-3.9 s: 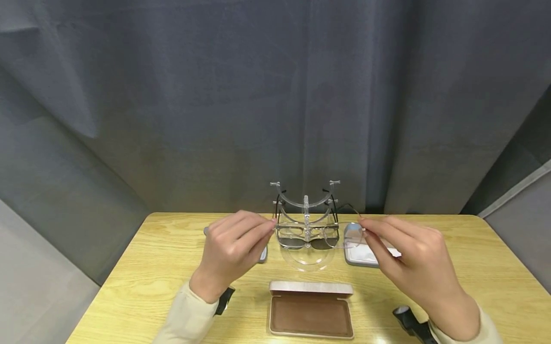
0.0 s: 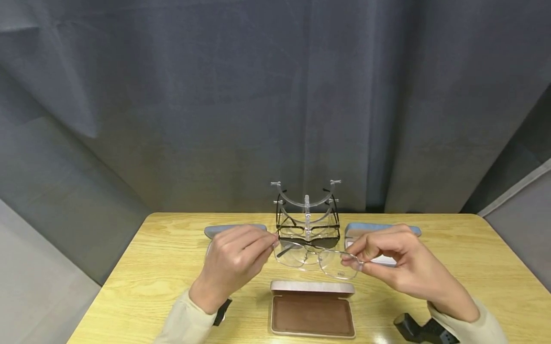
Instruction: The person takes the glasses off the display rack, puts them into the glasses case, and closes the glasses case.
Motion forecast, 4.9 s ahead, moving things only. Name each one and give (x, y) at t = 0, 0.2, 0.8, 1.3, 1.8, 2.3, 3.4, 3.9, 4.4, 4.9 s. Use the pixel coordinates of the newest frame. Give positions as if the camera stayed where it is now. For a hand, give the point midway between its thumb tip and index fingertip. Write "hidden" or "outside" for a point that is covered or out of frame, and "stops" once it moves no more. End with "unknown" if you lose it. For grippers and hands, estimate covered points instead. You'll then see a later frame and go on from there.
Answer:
thin silver metal-frame glasses: (319, 256) (318, 256) (316, 254) (315, 254) (314, 259) (314, 262) (312, 275) (314, 298) (313, 308) (313, 311)
left hand: (284, 237) (285, 238) (284, 241) (283, 242) (285, 249) (286, 256) (284, 269) (286, 289) (285, 303) (287, 304)
right hand: (367, 265) (366, 265) (362, 260) (362, 258) (361, 259) (357, 260) (356, 274) (357, 296) (353, 305) (353, 312)

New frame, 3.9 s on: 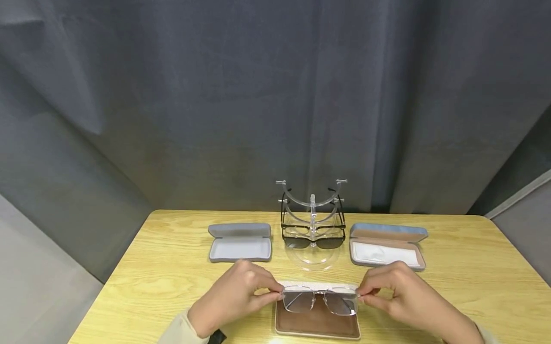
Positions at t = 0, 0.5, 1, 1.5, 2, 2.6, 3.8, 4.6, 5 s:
thin silver metal-frame glasses: (319, 299) (318, 309) (318, 312) (316, 311) (315, 313) (316, 313) (315, 310) (315, 310) hidden
left hand: (291, 290) (289, 304) (291, 305) (291, 304) (290, 305) (290, 311) (292, 283) (292, 279) (292, 292)
right hand: (364, 298) (359, 307) (359, 314) (354, 313) (353, 316) (357, 318) (351, 285) (352, 282) (350, 302)

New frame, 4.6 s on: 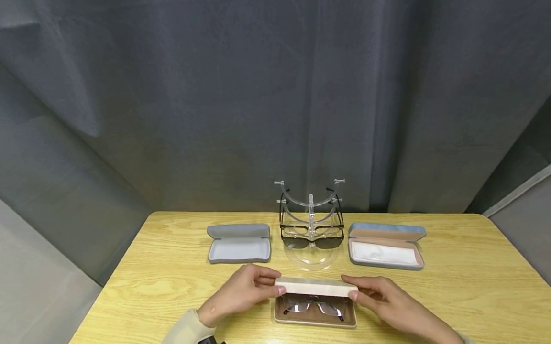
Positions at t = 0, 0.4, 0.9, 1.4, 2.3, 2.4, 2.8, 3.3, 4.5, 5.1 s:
left hand: (291, 279) (291, 292) (290, 299) (291, 298) (281, 247) (280, 244) (280, 234) (284, 227) (292, 224) (291, 223)
right hand: (351, 282) (349, 301) (348, 308) (348, 304) (355, 268) (355, 261) (360, 240) (357, 231) (351, 225) (356, 226)

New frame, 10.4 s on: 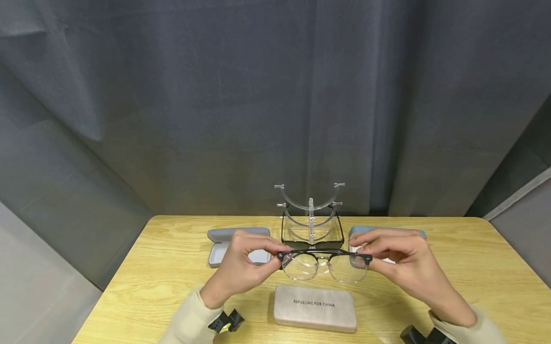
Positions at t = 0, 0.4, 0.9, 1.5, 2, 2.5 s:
black half-rim glasses: (324, 262) (323, 263) (320, 262) (320, 258) (313, 255) (287, 250)
left hand: (293, 252) (291, 250) (289, 249) (289, 248) (281, 246) (262, 242)
right hand: (365, 257) (367, 260) (368, 264) (366, 254) (354, 253) (326, 246)

